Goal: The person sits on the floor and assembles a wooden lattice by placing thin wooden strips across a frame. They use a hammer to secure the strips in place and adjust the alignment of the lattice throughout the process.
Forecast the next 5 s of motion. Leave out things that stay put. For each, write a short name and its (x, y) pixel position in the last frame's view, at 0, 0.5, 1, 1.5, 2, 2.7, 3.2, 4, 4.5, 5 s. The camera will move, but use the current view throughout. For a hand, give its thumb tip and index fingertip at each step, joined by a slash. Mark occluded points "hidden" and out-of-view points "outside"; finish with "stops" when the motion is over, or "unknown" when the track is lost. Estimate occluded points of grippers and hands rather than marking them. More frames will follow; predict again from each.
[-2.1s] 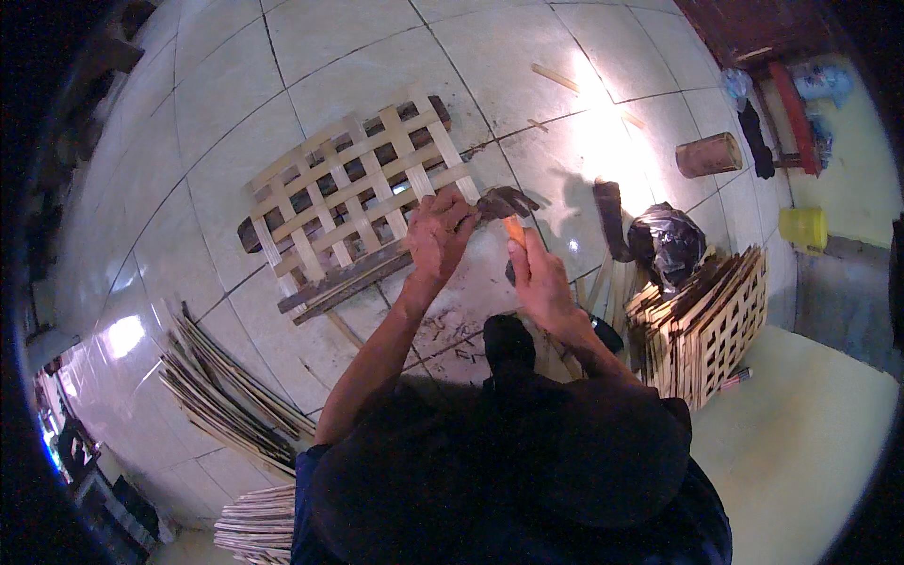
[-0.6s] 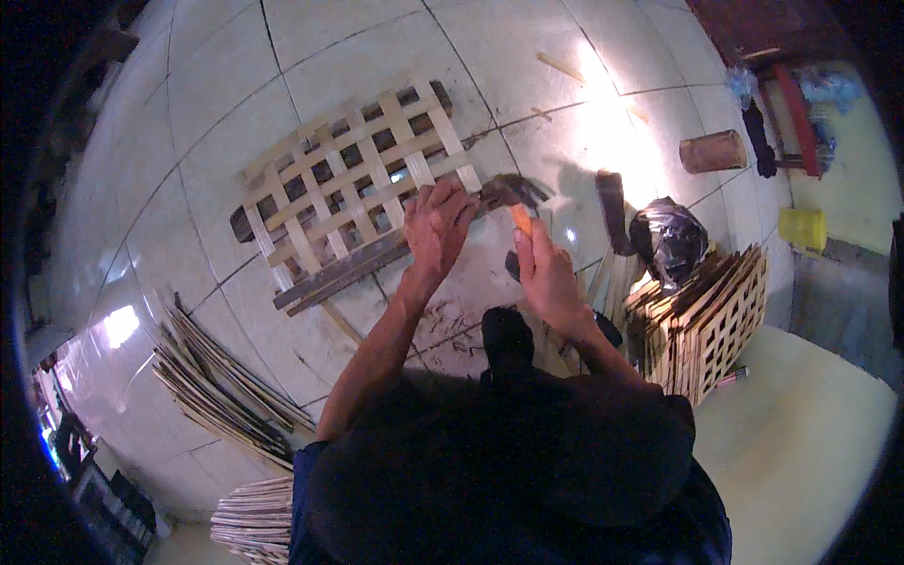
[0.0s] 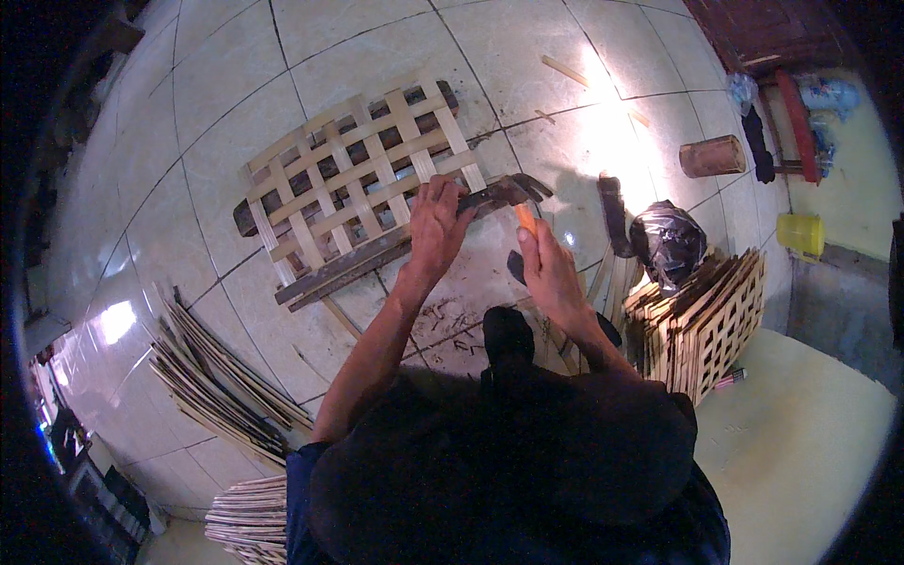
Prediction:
claw hammer with orange handle: (525, 216) (534, 214) (533, 219) (531, 214) (544, 218) (524, 227) (560, 220) (579, 229) stops
left hand: (471, 214)/(461, 192) (470, 215)/(465, 197) (470, 214)/(465, 198) (472, 214)/(466, 197) (472, 213)/(467, 199) (470, 216)/(463, 198) (435, 230)/(437, 201) (308, 301)/(287, 282) stops
right hand: (522, 235)/(530, 229) (528, 229)/(534, 222) (531, 237)/(534, 228) (522, 230)/(529, 221) (524, 228)/(534, 212) (515, 237)/(525, 225) (567, 234)/(576, 229) (679, 227)/(686, 227) stops

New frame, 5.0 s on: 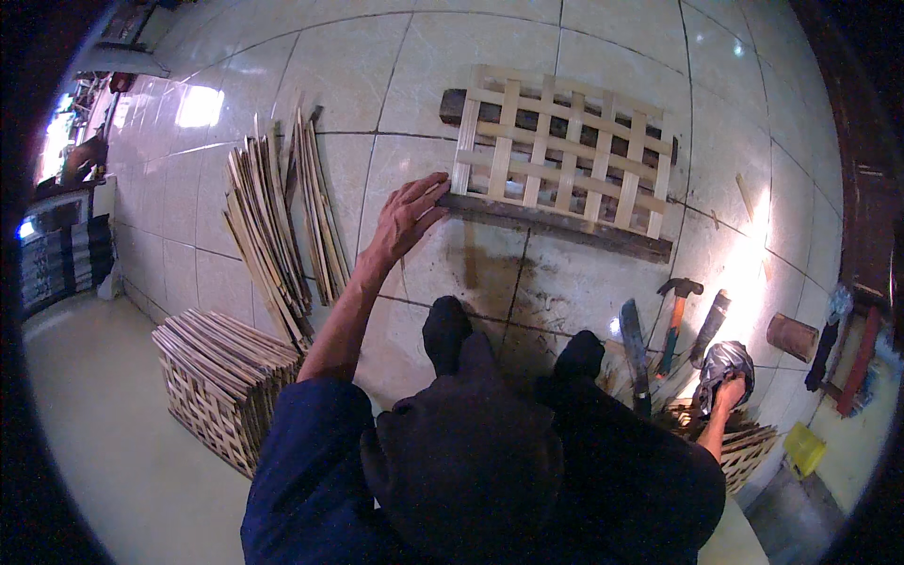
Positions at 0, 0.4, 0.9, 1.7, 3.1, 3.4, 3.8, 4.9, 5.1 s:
claw hammer with orange handle: (675, 321) (675, 321) (675, 321) (675, 321) (558, 243) (509, 228) stops
left hand: (440, 209)/(447, 183) (444, 203)/(446, 178) (445, 201)/(445, 195) (461, 206)/(459, 196) (461, 208)/(458, 201) (460, 211)/(456, 203) (461, 207)/(456, 203) (451, 198)/(441, 171) (452, 196)/(442, 169)
right hand: (734, 369)/(735, 373) (736, 368)/(740, 375) (692, 281)/(693, 282) (470, 196)/(483, 198) (558, 264)/(564, 249) (508, 249)/(518, 242) (503, 245)/(515, 238) (515, 248)/(528, 238) (501, 245)/(514, 237)

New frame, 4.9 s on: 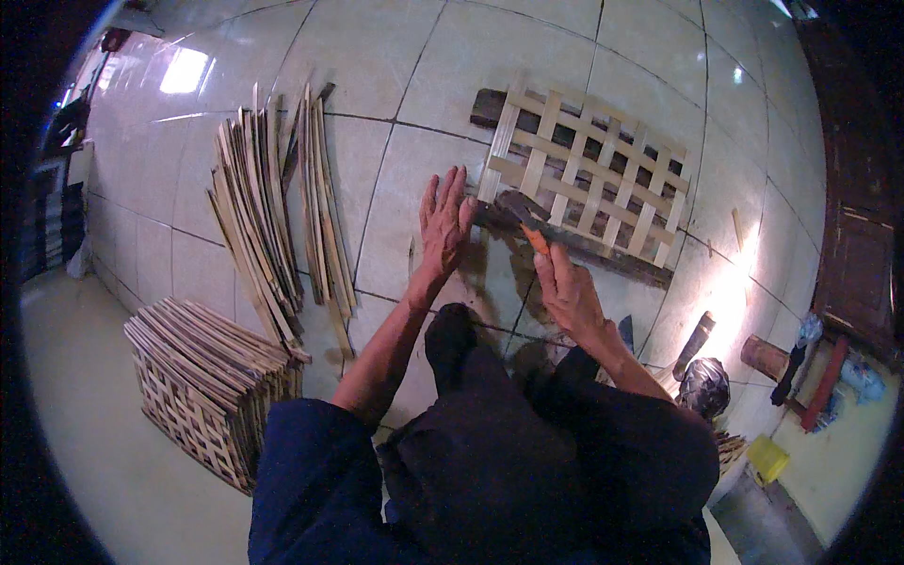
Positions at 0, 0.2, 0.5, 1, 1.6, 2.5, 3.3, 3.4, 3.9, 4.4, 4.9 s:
claw hammer with orange handle: (535, 239) (537, 244) (537, 237) (517, 240) (569, 307) (587, 287) (587, 287) (587, 287) (579, 312) (628, 310) (614, 294)
left hand: (469, 202)/(461, 172) (471, 200)/(462, 169) (470, 201)/(462, 169) (467, 202)/(460, 169) (480, 215)/(468, 182) (544, 235)/(557, 218) (562, 304)/(579, 285) (562, 294)/(573, 279) (601, 244)/(604, 235) (590, 248)/(593, 240) (591, 249)/(596, 242)
right hand: (537, 263)/(548, 254) (530, 261)/(540, 254) (530, 259)/(541, 248) (521, 265)/(531, 251) (571, 318)/(582, 310) (538, 338)/(541, 322) (573, 297)/(578, 286) (579, 295)/(588, 283) (587, 332)/(593, 324) (627, 327)/(622, 320) (614, 307)/(623, 301)

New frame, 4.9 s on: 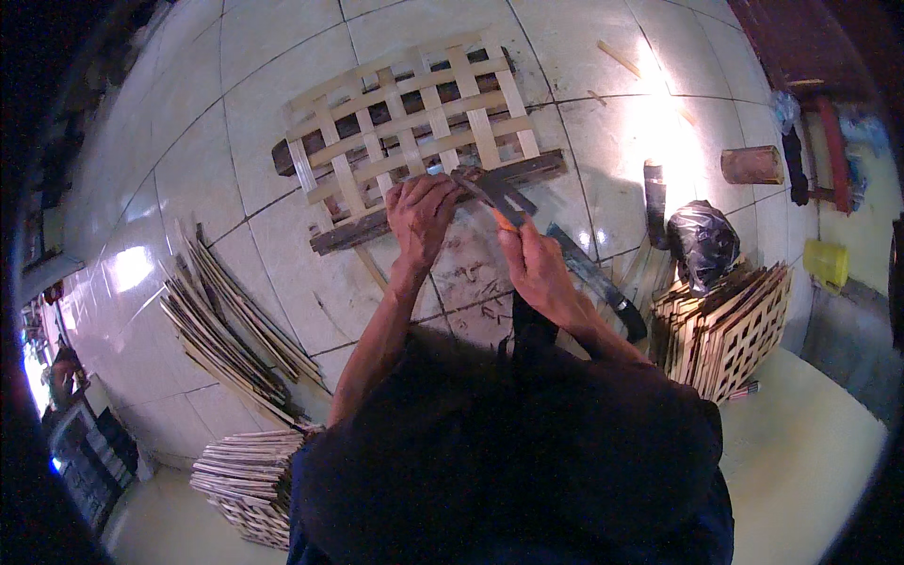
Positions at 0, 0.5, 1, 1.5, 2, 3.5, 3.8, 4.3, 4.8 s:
claw hammer with orange handle: (504, 219) (499, 214) (512, 212) (515, 242) (534, 245) (570, 227) (569, 225) (539, 216) (520, 217)
left hand: (454, 195)/(452, 186) (456, 195)/(451, 186) (456, 199)/(450, 184) (428, 183)/(410, 145) unknown
right hand: (500, 236)/(511, 221) (500, 238)/(510, 217) (509, 228)/(517, 222) (503, 250)/(512, 237) (503, 238)/(507, 222) (567, 242)/(567, 244) (568, 243)/(564, 245) (537, 236)/(539, 233) (517, 236)/(519, 230)

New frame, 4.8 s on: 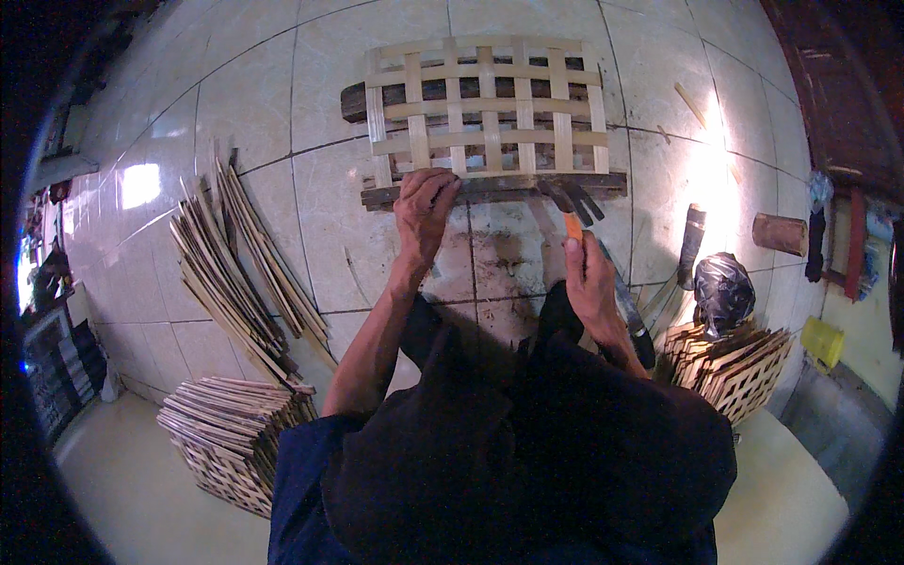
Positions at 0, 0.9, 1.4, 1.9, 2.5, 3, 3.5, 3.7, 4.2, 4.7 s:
claw hammer with orange handle: (573, 225) (529, 221) (507, 204) (502, 205) (498, 193) (508, 200) (513, 218) (515, 203) (657, 217) (658, 222)
woven wooden lattice panel: (487, 119) (487, 119) (487, 119) (487, 119) (487, 119) (487, 119) (487, 119) (487, 119) (496, 122) (536, 114)
dark wooden support beam: (494, 196) (494, 196) (494, 196) (494, 196) (494, 196) (494, 196) (494, 196) (494, 196) (494, 196) (556, 177)
left hand: (456, 186)/(453, 180) (463, 189)/(462, 180) (463, 191)/(460, 180) (463, 191)/(460, 181) (432, 165)/(410, 127) (431, 166)/(411, 128) unknown
right hand: (572, 242)/(572, 237) (529, 236)/(536, 232) (508, 221)/(516, 217) (508, 225)/(520, 217) (505, 214)/(511, 197) (509, 227)/(512, 202) (505, 221)/(510, 209) (506, 221)/(513, 208) (649, 230)/(656, 228) (621, 327)/(636, 307)

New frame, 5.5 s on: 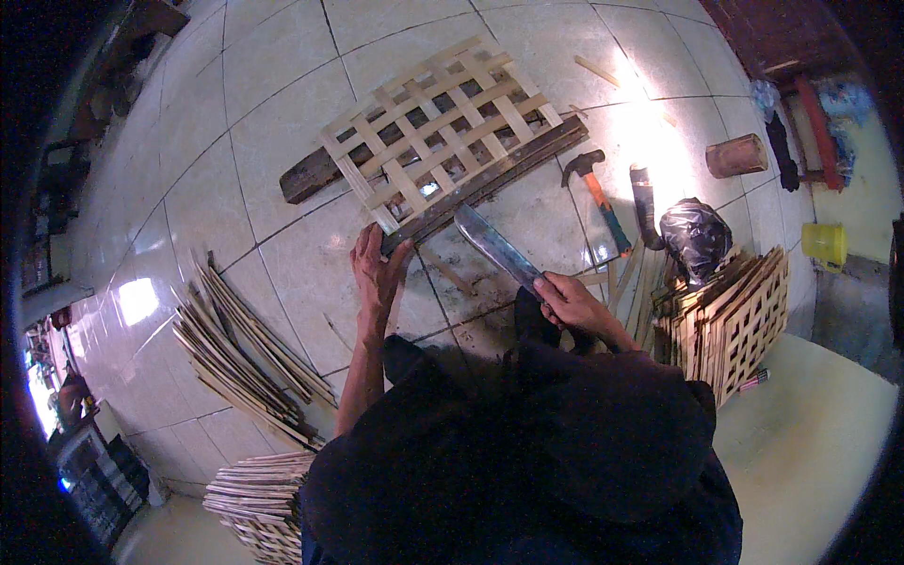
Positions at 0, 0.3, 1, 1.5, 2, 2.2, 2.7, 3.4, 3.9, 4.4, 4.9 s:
claw hammer with orange handle: (597, 196) (597, 196) (597, 196) (597, 196) (597, 196) (597, 196) (597, 196) (597, 196) (597, 196) (597, 193) (531, 114)
woven wooden lattice panel: (444, 140) (440, 136) (430, 136) (409, 143) (395, 162) (395, 162) (409, 85) (427, 175) (412, 189) stops
machete with dark handle: (514, 263) (509, 263) (505, 255) (531, 227) (538, 226) (561, 232) (572, 254) stops
dark wooden support beam: (489, 188) (486, 186) (471, 187) (444, 206) stops
left hand: (409, 245)/(386, 230) (412, 247)/(392, 226) (408, 245)/(389, 225) (383, 264)/(369, 255) (360, 275)/(350, 271) (345, 262)/(348, 257) (283, 226)/(300, 205) (398, 298)/(393, 260) (406, 231)/(397, 199) (467, 144)/(451, 104) (463, 144)/(448, 105)
right hand: (539, 285)/(540, 300) (534, 283)/(536, 300) (529, 271)/(529, 287) (546, 244)/(541, 261) (554, 249)/(552, 264) (577, 262)/(579, 276) (539, 136)/(523, 96) (453, 87)/(453, 70) (467, 81)/(466, 72) (604, 217)/(612, 206) (536, 137)/(542, 135)

